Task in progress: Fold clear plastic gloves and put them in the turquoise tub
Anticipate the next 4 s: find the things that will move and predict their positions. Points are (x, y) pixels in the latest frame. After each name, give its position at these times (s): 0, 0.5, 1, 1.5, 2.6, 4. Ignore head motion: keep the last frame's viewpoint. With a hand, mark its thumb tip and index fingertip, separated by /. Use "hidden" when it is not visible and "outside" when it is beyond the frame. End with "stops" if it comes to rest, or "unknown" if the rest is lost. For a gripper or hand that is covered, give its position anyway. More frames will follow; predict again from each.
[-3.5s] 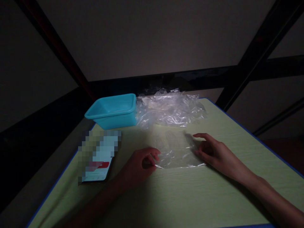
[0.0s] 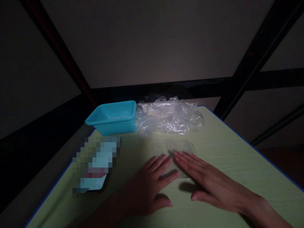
left hand: (172, 209)/(179, 174) (173, 210)/(181, 177) (168, 215)/(173, 172) (168, 217)/(175, 180) (155, 201)/(165, 175) (153, 195)/(163, 176)
right hand: (189, 203)/(174, 159) (189, 212)/(173, 166) (194, 224)/(177, 173) (194, 223)/(174, 179) (205, 191)/(190, 171) (201, 179)/(199, 185)

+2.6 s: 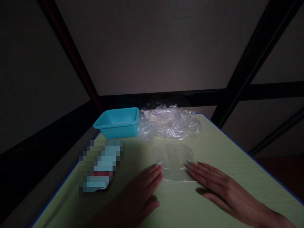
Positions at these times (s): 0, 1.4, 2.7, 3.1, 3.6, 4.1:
clear plastic glove: (175, 163) (174, 163) (181, 193) (168, 183) (170, 170) (173, 183)
left hand: (155, 201)/(165, 176) (154, 196)/(163, 178) (159, 161)/(151, 164) (155, 157)/(152, 159) (147, 146)/(143, 145) (144, 148)/(142, 146)
right hand: (202, 192)/(187, 173) (198, 179)/(196, 187) (192, 157)/(196, 167) (180, 163)/(177, 157) (184, 159)/(182, 161) (185, 160)/(177, 157)

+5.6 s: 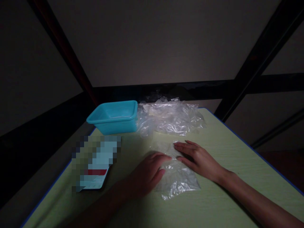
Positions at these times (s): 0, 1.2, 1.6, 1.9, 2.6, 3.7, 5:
left hand: (162, 169)/(172, 161) (153, 161)/(159, 158) (148, 160)/(152, 159) (146, 159)/(150, 157) (154, 160)/(159, 162) (148, 156)/(152, 155) (158, 166)/(162, 168)
right hand: (177, 158)/(171, 149) (177, 159)/(173, 148) (177, 159)/(173, 149) (177, 159)/(172, 148) (177, 159)/(172, 149) (177, 160)/(172, 150) (199, 197)/(196, 195)

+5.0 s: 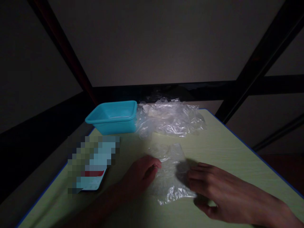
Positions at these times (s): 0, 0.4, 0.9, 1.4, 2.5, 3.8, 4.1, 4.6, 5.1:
clear plastic glove: (171, 174) (170, 173) (169, 170) (169, 166) (170, 171) (172, 172) (170, 171) (170, 162) (171, 163)
left hand: (155, 168)/(160, 170) (155, 168)/(160, 169) (156, 168)/(160, 170) (148, 185)/(162, 165) (156, 179)/(162, 164) (155, 176)/(161, 165) (157, 180)/(163, 166) (167, 184)/(172, 169) (167, 181)/(173, 171)
right hand: (197, 201)/(194, 199) (196, 195)/(189, 197) (192, 186)/(194, 194) (193, 179)/(192, 185) (204, 186)/(186, 185) (199, 181)/(198, 191) (201, 181)/(198, 190) (201, 178)/(198, 184) (186, 182)/(174, 167)

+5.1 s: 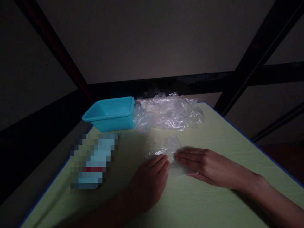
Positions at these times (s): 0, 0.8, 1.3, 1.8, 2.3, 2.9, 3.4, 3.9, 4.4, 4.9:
clear plastic glove: (170, 156) (170, 155) (170, 151) (168, 150) (167, 151) (167, 151) (167, 152) (170, 149) (170, 148) (174, 147)
left hand: (167, 173)/(172, 164) (159, 168)/(165, 170) (158, 158)/(156, 165) (153, 153)/(150, 147) (148, 151)/(148, 145) (165, 136)/(169, 134) (164, 139)/(169, 134) (162, 140)/(167, 133) (159, 140)/(166, 133) (178, 153)/(182, 145)
right hand: (186, 173)/(174, 160) (186, 164)/(186, 170) (176, 145)/(185, 154) (174, 145)/(180, 149) (174, 143)/(182, 150) (175, 143)/(182, 149) (176, 144)/(182, 148) (180, 140)/(183, 139) (181, 139)/(182, 140) (181, 138)/(181, 139)

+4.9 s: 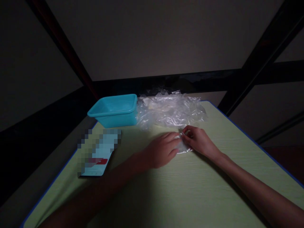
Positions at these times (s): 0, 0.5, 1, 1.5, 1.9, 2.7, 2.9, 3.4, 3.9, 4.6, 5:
clear plastic glove: (174, 144) (173, 144) (174, 145) (173, 144) (173, 144) (173, 145) (175, 145) (173, 146) (171, 147) stops
left hand: (178, 150)/(182, 143) (182, 166)/(185, 146) (182, 167)/(185, 148) (186, 170)/(189, 148) (186, 171)/(191, 152) (186, 169)/(189, 148) (184, 160)/(181, 141) (184, 161)/(178, 140) (167, 161)/(165, 141) (159, 159)/(159, 137) (158, 159)/(165, 147)
right hand: (182, 136)/(182, 136) (182, 137)/(182, 135) (186, 140)/(182, 136) (191, 137)/(179, 139) (190, 138)/(182, 142) (188, 139)/(182, 141) (186, 139)/(177, 136) (177, 160)/(172, 137) (177, 160)/(171, 137) (182, 157)/(172, 140) (186, 153)/(177, 151)

